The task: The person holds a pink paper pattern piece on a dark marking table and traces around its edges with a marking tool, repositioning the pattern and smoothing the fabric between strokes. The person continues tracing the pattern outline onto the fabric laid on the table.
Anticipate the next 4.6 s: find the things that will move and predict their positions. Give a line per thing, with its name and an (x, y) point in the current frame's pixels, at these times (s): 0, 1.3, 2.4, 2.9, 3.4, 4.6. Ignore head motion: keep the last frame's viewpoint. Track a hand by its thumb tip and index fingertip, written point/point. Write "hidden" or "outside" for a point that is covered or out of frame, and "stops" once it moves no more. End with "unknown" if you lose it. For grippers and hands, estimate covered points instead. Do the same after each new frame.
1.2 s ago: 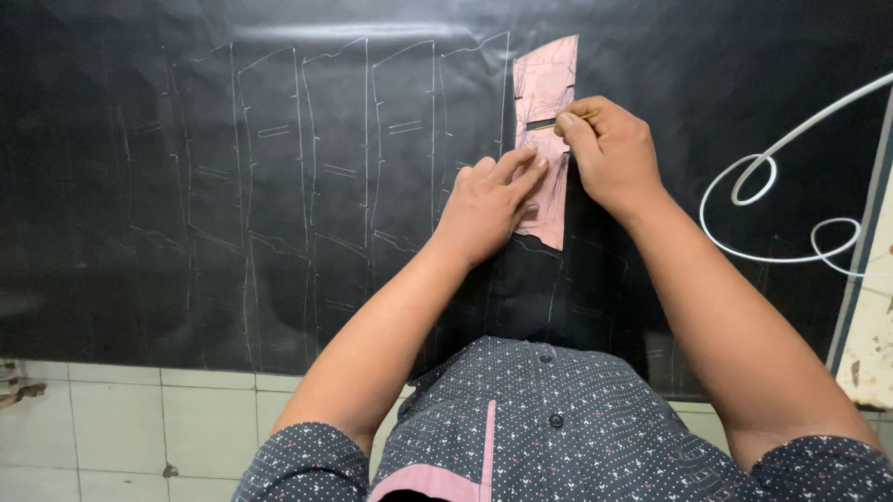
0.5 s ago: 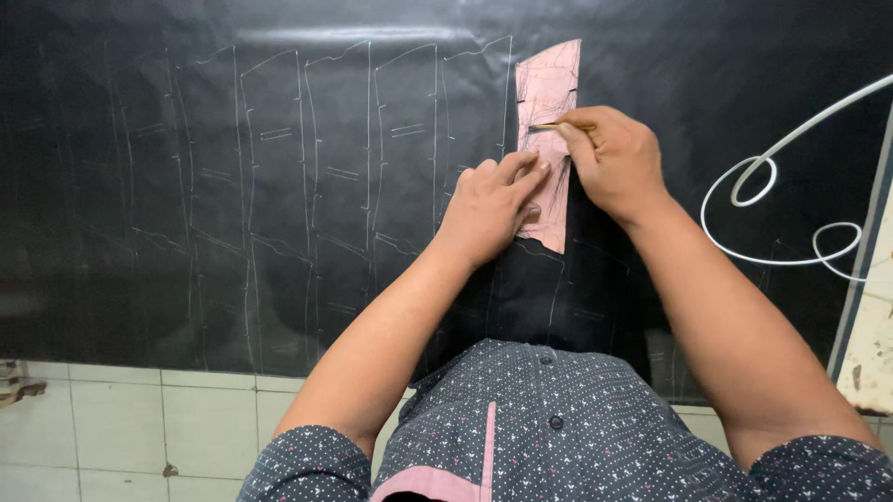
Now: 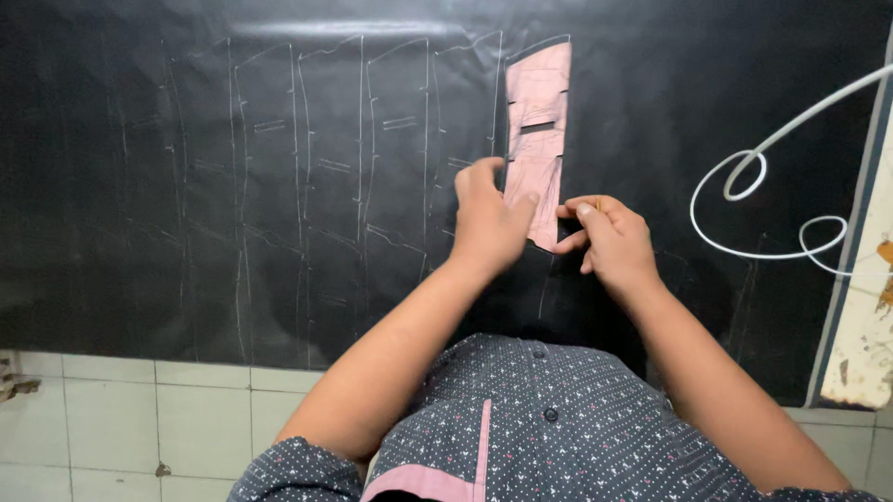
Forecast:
pink paper pattern piece: (536, 144) (611, 143) stops
thin gold marking pen: (587, 212) (657, 188) (658, 192) (657, 190) (656, 190) (636, 150)
left hand: (528, 201)/(498, 160) (573, 208)/(584, 143) (571, 205)/(584, 142) (573, 205)/(585, 142) (574, 206)/(586, 141) (614, 238)/(609, 196)
right hand: (586, 205)/(569, 206) (636, 190)/(636, 176) (636, 197)/(633, 175) (636, 197)/(632, 177) (634, 197)/(633, 176) (636, 159)/(631, 155)

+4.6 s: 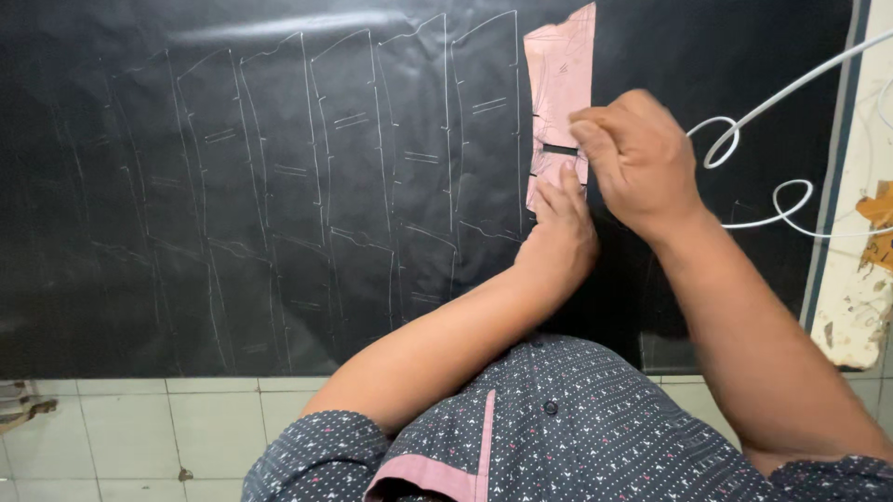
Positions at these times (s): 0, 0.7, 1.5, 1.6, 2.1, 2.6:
thin gold marking pen: (579, 128) (544, 156) (549, 84) (547, 79) (545, 5) outside
left hand: (577, 216)/(569, 174) (584, 242)/(587, 210) (569, 192)/(579, 167) (566, 188)/(579, 169) stops
right hand: (580, 138)/(576, 133) (535, 169)/(543, 165) (539, 92)/(546, 91) (535, 88)/(543, 87) (542, 11)/(545, 13) outside

